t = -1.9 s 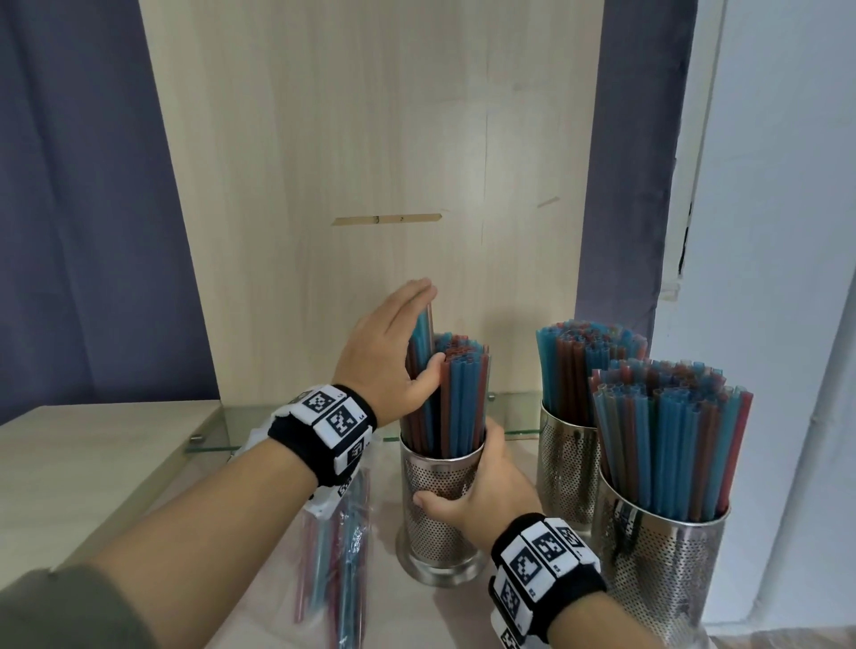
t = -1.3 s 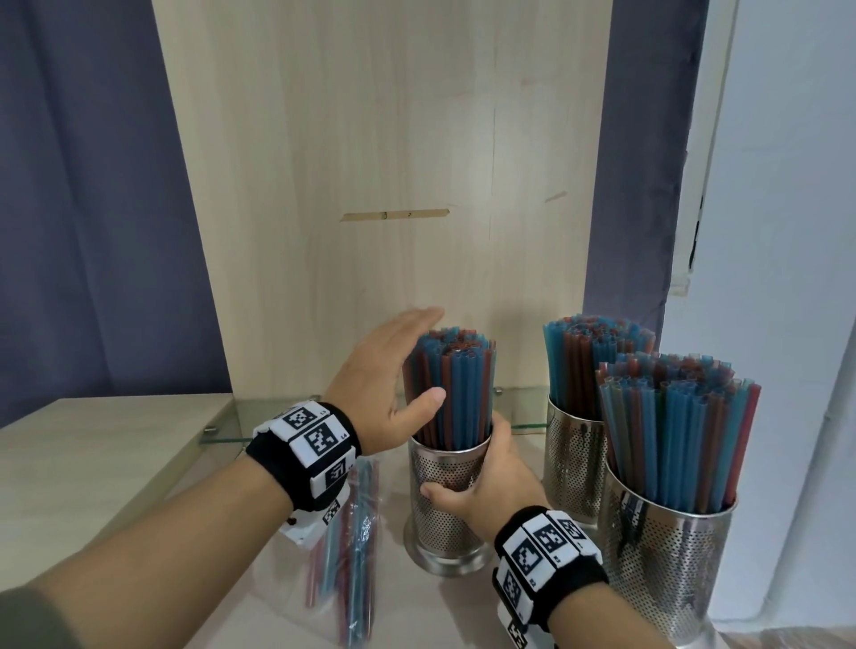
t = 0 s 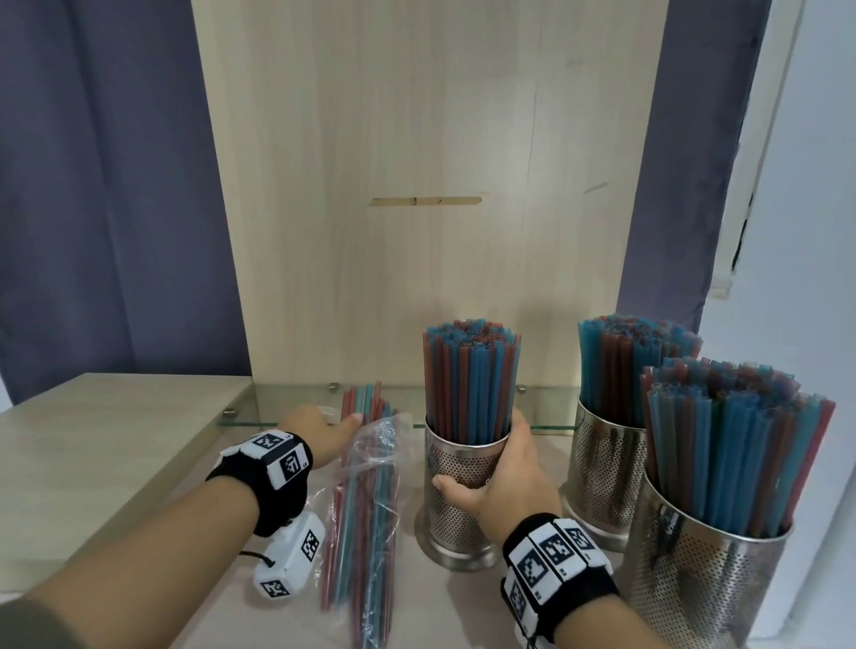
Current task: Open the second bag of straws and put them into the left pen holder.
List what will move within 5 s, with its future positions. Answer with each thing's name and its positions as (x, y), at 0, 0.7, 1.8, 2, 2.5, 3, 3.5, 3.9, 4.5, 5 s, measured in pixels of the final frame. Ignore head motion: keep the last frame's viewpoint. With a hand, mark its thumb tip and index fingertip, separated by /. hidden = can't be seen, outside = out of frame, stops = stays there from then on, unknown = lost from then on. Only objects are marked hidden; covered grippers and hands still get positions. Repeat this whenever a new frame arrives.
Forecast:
bundle of red and blue straws: (361, 498) (362, 483) (300, 475) (271, 424) (199, 213) (220, 305) (233, 345) (326, 326) (354, 338) (335, 324)
perforated metal pen holder: (463, 490) (462, 489) (461, 490) (462, 491) (462, 490) (458, 498) (461, 500) (454, 500) (449, 506) (448, 496)
clear plastic bag: (361, 519) (362, 525) (344, 488) (332, 489) (269, 560) stops
left hand: (360, 412)/(332, 448) (392, 431)/(360, 427) (361, 397)/(357, 405) (338, 342)/(337, 369) (262, 141)/(274, 179) (325, 189)/(322, 223) (337, 210)/(334, 249) (356, 198)/(356, 240) (365, 224)/(366, 250) (372, 230)/(365, 252)
right hand: (435, 483)/(495, 408) (433, 484)/(493, 408) (435, 482)/(498, 404) (434, 481)/(497, 405) (434, 481)/(498, 404) (416, 422)/(516, 355) (448, 414)/(504, 374) (435, 421)/(489, 381) (416, 440)/(492, 356) (424, 433)/(466, 373)

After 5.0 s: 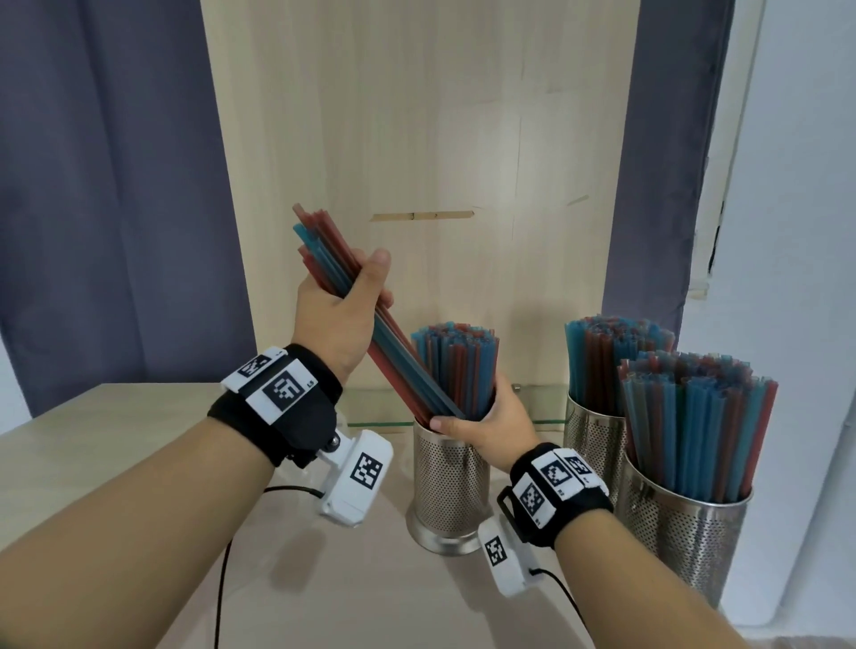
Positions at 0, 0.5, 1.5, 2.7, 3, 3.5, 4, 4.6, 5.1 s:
bundle of red and blue straws: (376, 318) (366, 327) (370, 333) (410, 320) (416, 336) (426, 347) (425, 352) (422, 373) (420, 388)
perforated metal pen holder: (451, 484) (440, 487) (442, 479) (443, 471) stops
left hand: (380, 246)/(374, 265) (373, 253)/(368, 270) (380, 261)/(376, 283) (433, 261)/(420, 286) (446, 279)/(429, 299) (457, 294)/(446, 312) (448, 306)/(433, 232) (432, 322)/(426, 269) (428, 364)/(426, 302)
right hand: (428, 426)/(464, 373) (424, 460)/(460, 382) (409, 419)/(457, 362) (403, 411)/(475, 341) (392, 393)/(480, 338) (408, 389)/(478, 341) (408, 403)/(472, 346) (403, 417)/(467, 346) (405, 419)/(466, 349)

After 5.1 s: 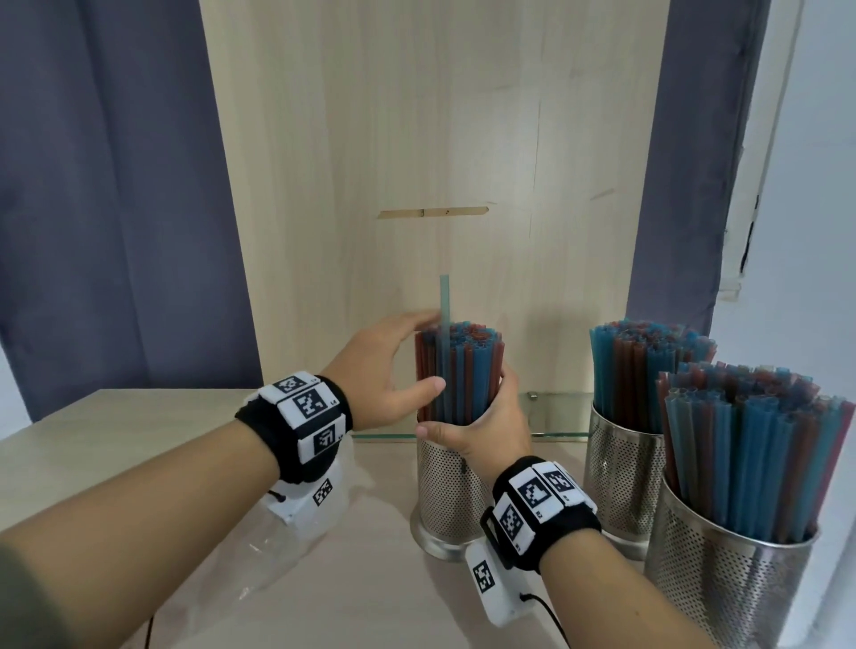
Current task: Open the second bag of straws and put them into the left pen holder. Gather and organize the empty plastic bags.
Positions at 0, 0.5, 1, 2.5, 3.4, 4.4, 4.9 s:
perforated metal pen holder: (456, 490) (454, 489) (453, 491) (361, 504) stops
clear plastic bag: (261, 549) (261, 549) (261, 549) (280, 542) (282, 545) (281, 566) outside
clear plastic bag: hidden hidden hidden hidden (478, 463) (440, 578) (339, 632)
left hand: (440, 376)/(438, 305) (420, 402)/(445, 326) (414, 415)/(440, 325) (316, 578)/(300, 476) (315, 572)/(294, 474) (296, 619)/(280, 495) outside/(343, 531)
right hand: (415, 434)/(482, 356) (415, 434)/(481, 358) (416, 433)/(481, 359) (422, 488)/(449, 431) (471, 525)/(473, 489) (493, 634)/(469, 574) (350, 648)/(350, 570)

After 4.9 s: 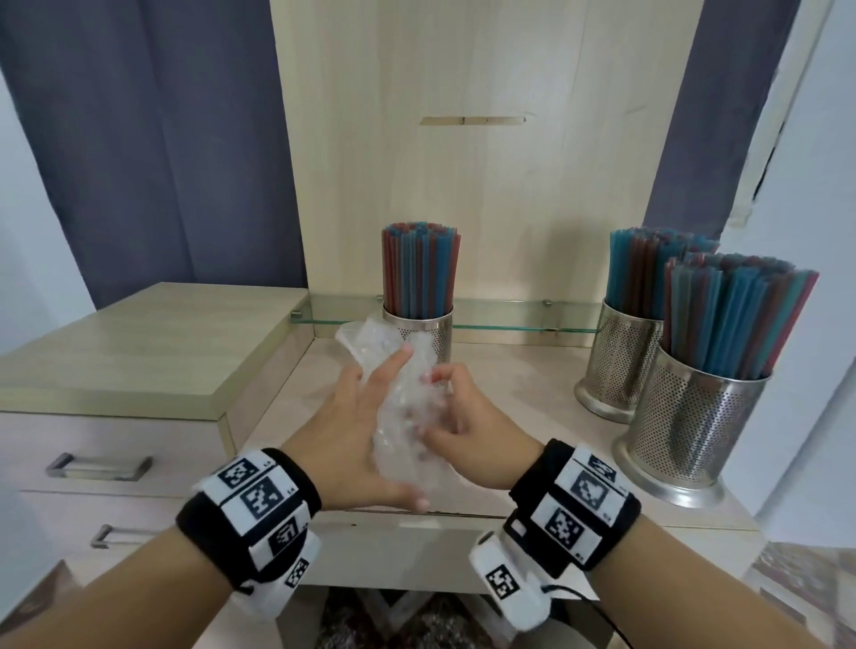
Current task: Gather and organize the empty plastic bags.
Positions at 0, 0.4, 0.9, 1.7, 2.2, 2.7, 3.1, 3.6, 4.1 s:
perforated metal pen holder: (423, 341) (423, 341) (442, 362) (470, 358) stops
perforated metal pen holder: (687, 428) (687, 428) (687, 428) (687, 428) (576, 410) (547, 362) stops
clear plastic bag: (391, 395) (363, 395) (372, 387) (394, 389) (393, 394) (388, 391) (426, 380) (779, 515) (791, 569)
clear plastic bag: (412, 422) (369, 404) (376, 399) (395, 402) (395, 405) (388, 402) (418, 395) (753, 529) outside
left hand: (427, 501)/(417, 353) (366, 449)/(362, 359) (370, 440)/(369, 350) (402, 431)/(390, 352) (398, 426)/(383, 353) (396, 425)/(378, 353) (434, 433)/(404, 331) (754, 592)/(718, 441) (755, 593)/(745, 528)
right hand: (418, 435)/(416, 387) (426, 324)/(463, 286) (419, 329)/(469, 292) (665, 318)/(770, 284) (553, 351)/(601, 324) (527, 330)/(582, 301) (514, 431)/(549, 306) (705, 550)/(741, 469) outside

